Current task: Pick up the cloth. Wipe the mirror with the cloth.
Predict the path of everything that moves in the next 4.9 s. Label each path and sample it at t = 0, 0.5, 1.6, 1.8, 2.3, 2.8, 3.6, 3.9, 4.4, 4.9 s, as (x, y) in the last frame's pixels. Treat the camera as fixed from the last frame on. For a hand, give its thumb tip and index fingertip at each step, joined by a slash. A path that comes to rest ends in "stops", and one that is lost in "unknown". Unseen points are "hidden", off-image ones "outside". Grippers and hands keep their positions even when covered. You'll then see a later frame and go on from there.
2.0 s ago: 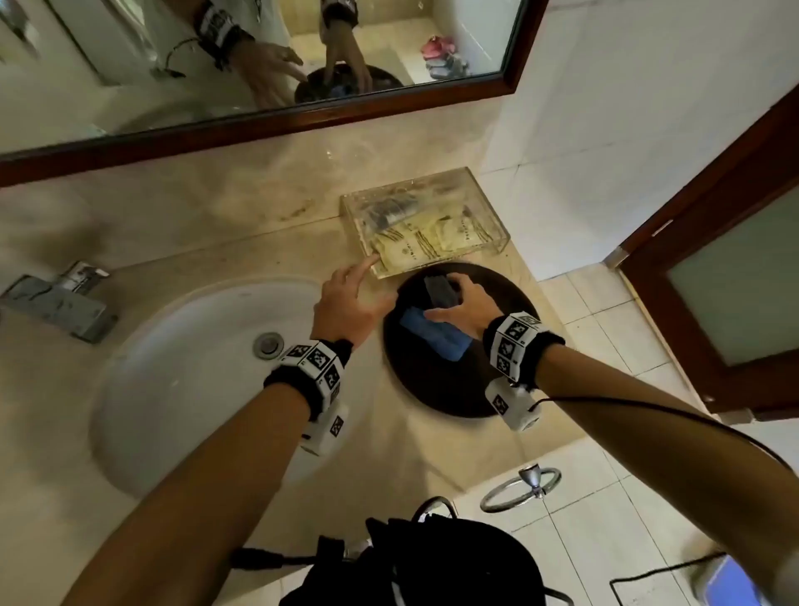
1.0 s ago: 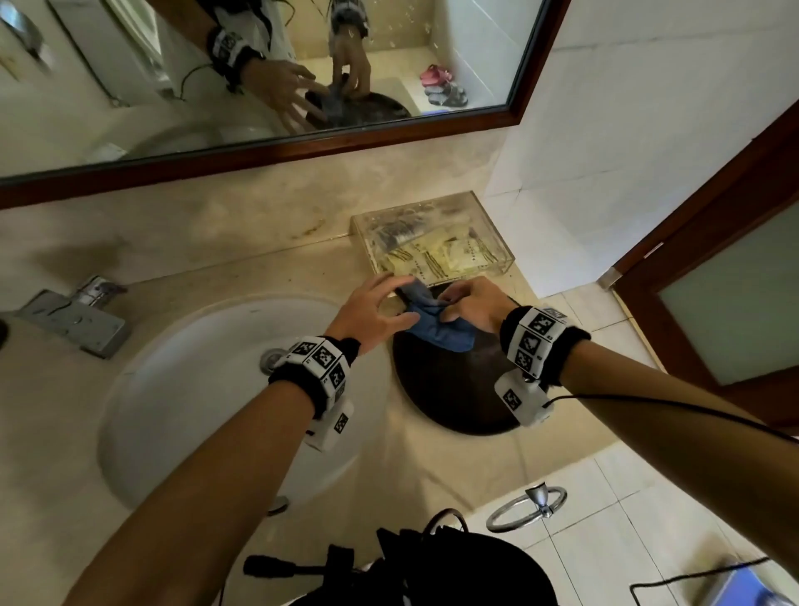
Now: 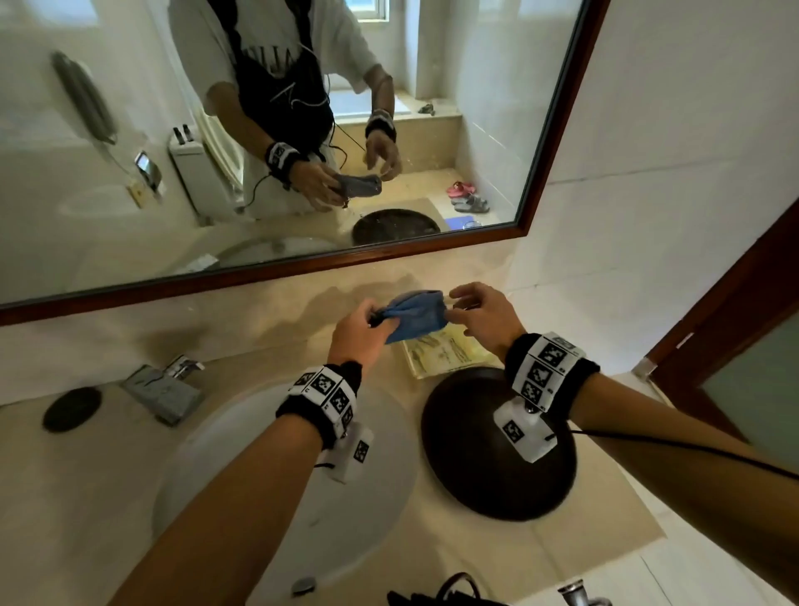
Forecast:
blue cloth: (413, 315) (398, 289) (478, 226) (515, 192) (566, 58) outside (505, 75) (503, 56) outside (516, 125)
left hand: (399, 317)/(388, 325) (393, 298)/(392, 279) (447, 240)/(429, 208) (477, 204)/(457, 172) (516, 92)/(491, 61) (506, 33)/outside (475, 77)/(471, 3) (470, 73)/outside (478, 67)/outside (477, 91)/(483, 15)
right hand: (444, 313)/(450, 298) (409, 274)/(414, 270) (486, 214)/(474, 186) (526, 185)/(512, 152) (579, 51)/(549, 29) outside (480, 118)/(475, 102) (498, 93)/(493, 64) outside (516, 160)/(515, 138)

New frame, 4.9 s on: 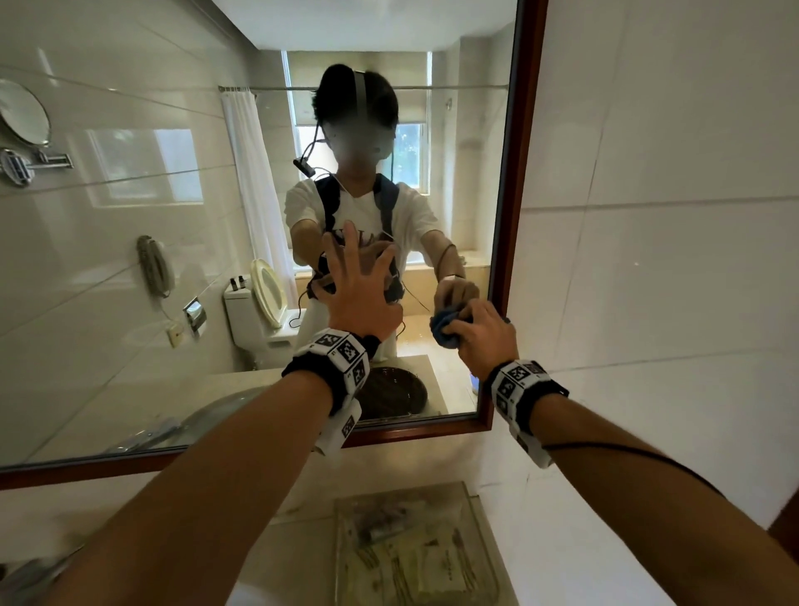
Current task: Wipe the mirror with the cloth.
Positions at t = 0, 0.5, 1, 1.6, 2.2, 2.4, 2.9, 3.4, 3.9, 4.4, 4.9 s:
blue cloth: (449, 327) (446, 173) (386, 291) (409, 278) (414, 375) (412, 376) (377, 303) (388, 422) (405, 316) (422, 417) (446, 316)
left hand: (393, 305)/(393, 247) (382, 295)/(372, 244) (363, 295)/(346, 243) (349, 323)/(350, 261) (356, 356)/(363, 301) (357, 359)/(364, 301) (336, 361)/(337, 305) (332, 383)/(346, 322) (351, 384)/(348, 320) (359, 398)/(364, 331) (373, 396)/(377, 334)
right hand: (453, 360)/(448, 340) (448, 154)/(456, 151) (384, 306)/(378, 293) (414, 297)/(409, 279) (415, 402)/(409, 386) (413, 402)/(410, 384) (380, 315)/(375, 300) (395, 462)/(388, 443) (407, 326)/(405, 314) (423, 446)/(420, 432) (444, 330)/(448, 321)

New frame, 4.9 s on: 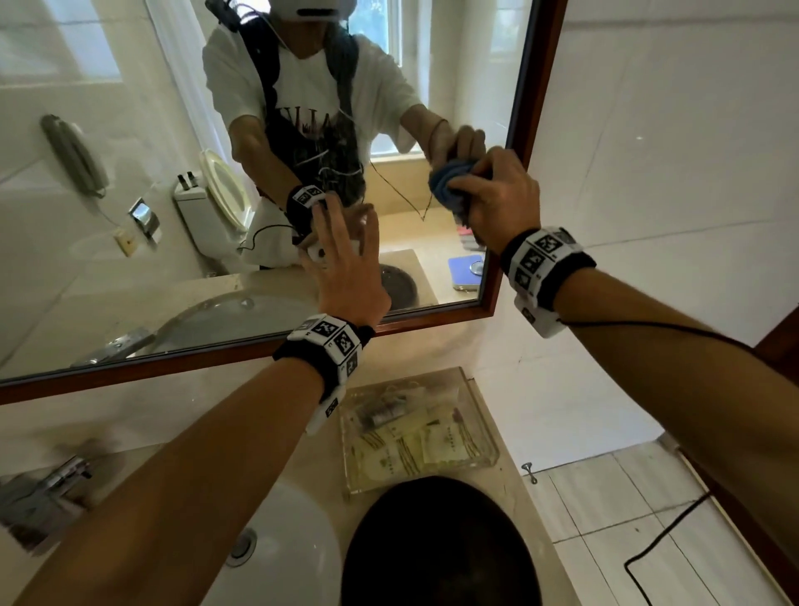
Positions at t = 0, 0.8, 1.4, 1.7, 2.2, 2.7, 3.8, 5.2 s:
blue cloth: (454, 186) (445, 301) (404, 256) (343, 270) (305, 280) (357, 264) (287, 268) (296, 311)
left hand: (370, 286)/(371, 213) (372, 298)/(389, 238) (313, 306)/(319, 231) (269, 309)/(263, 235) (261, 321)/(252, 252) (254, 321)/(252, 250) (230, 329)/(202, 249) (163, 351)/(149, 269)
right hand: (452, 204)/(457, 191) (454, 314)/(444, 305) (415, 261)/(407, 237) (357, 275)/(347, 251) (322, 283)/(308, 268) (374, 266)/(371, 249) (285, 271)/(298, 250) (307, 318)/(304, 307)

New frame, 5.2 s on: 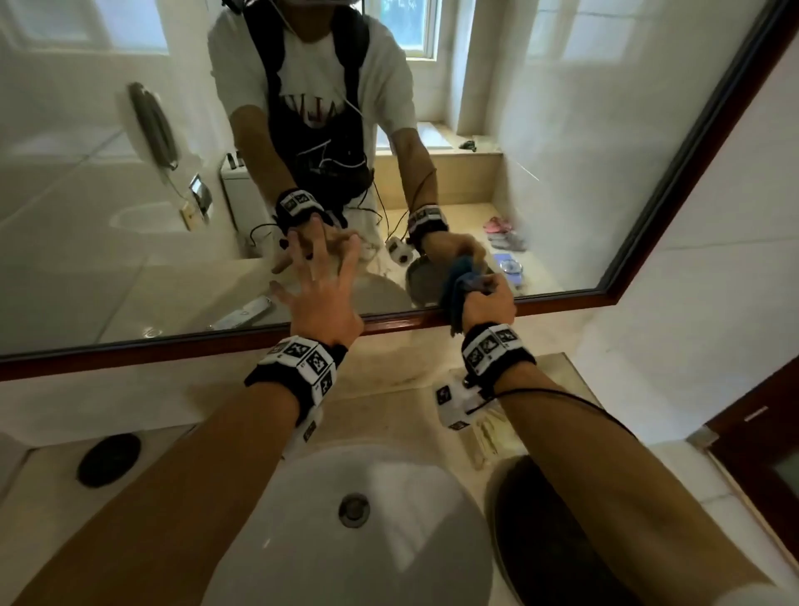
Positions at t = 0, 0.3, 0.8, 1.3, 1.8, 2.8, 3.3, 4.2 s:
blue cloth: (462, 287) (515, 254) (342, 257) (471, 255) (305, 273) (350, 246) (194, 270) (262, 307)
left hand: (348, 316)/(355, 237) (349, 316)/(356, 237) (293, 322)/(292, 243) (295, 323)/(293, 244) (246, 330)/(247, 253) (213, 325)/(184, 245) (142, 344)/(126, 263) (149, 347)/(122, 270)
right hand: (473, 294)/(469, 284) (530, 252)/(535, 238) (350, 272)/(350, 260) (477, 264)/(485, 243) (319, 289)/(312, 277) (364, 257)/(355, 226) (207, 286)/(199, 274) (267, 321)/(267, 312)

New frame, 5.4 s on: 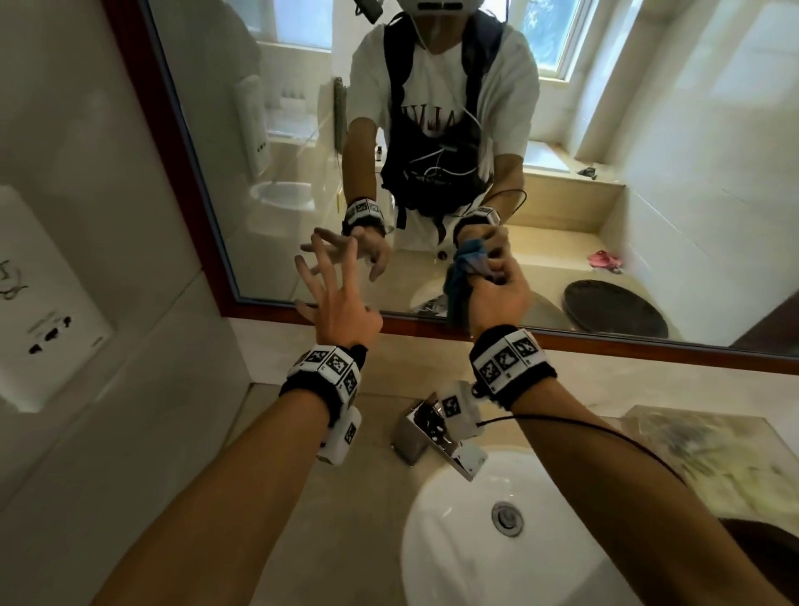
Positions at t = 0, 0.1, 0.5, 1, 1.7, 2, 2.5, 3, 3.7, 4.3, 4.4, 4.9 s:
blue cloth: (466, 272) (426, 264) (336, 256) (318, 266) (291, 175) (241, 75) outside (266, 164) (236, 137) (270, 300) (271, 289) (278, 215)
left hand: (363, 315)/(354, 241) (348, 316)/(338, 242) (293, 325)/(286, 272) (319, 270)/(308, 238) (267, 178)/(277, 162) (208, 79)/(219, 47) (232, 12)/outside (292, 193)/(291, 164) (259, 162)/(264, 127) (285, 317)/(292, 292) (289, 301)/(293, 278) (302, 232)/(308, 201)
right hand: (472, 275)/(474, 268) (434, 268)/(434, 264) (344, 252)/(341, 249) (324, 267)/(324, 255) (319, 190)/(318, 164) (330, 94)/(327, 71) (342, 147)/(333, 59) (344, 169)/(336, 102) (343, 211)/(332, 145) (358, 260)/(337, 198) (361, 263)/(336, 201) (402, 290)/(386, 222)

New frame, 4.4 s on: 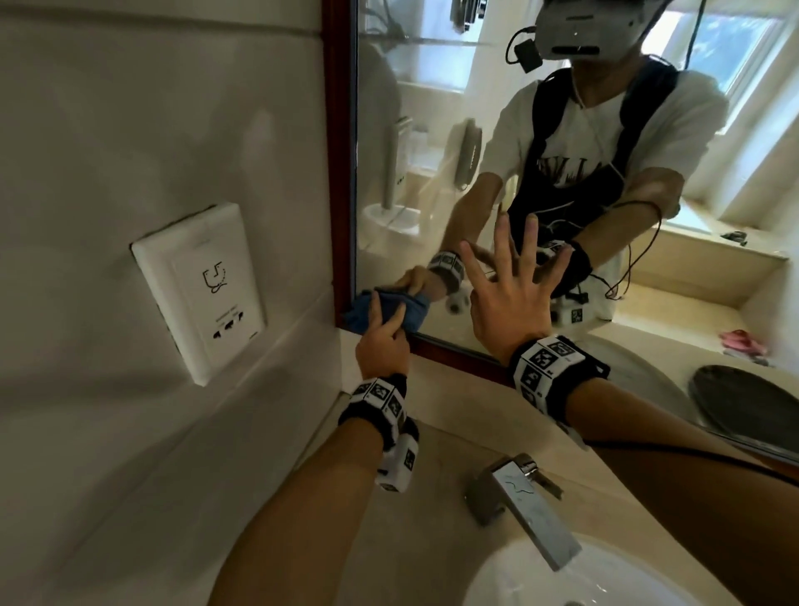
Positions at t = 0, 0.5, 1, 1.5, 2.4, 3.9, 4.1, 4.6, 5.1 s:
blue cloth: (385, 311) (411, 246) (410, 328) (463, 208) (460, 344) (496, 361) (526, 314) (548, 319) (552, 362)
left hand: (397, 326)/(406, 305) (429, 266)/(441, 238) (424, 350)/(437, 333) (468, 220)/(486, 191) (476, 363)/(487, 345) (516, 370)/(522, 363) (535, 320)/(545, 309) (575, 332)/(586, 325) (585, 368)/(590, 358)
right hand: (478, 304)/(468, 242) (515, 339)/(514, 270) (514, 352)/(502, 273) (541, 360)/(529, 283) (559, 369)/(545, 292) (621, 383)/(620, 308) (622, 382)/(620, 308) (660, 406)/(670, 327) (665, 414)/(666, 333)

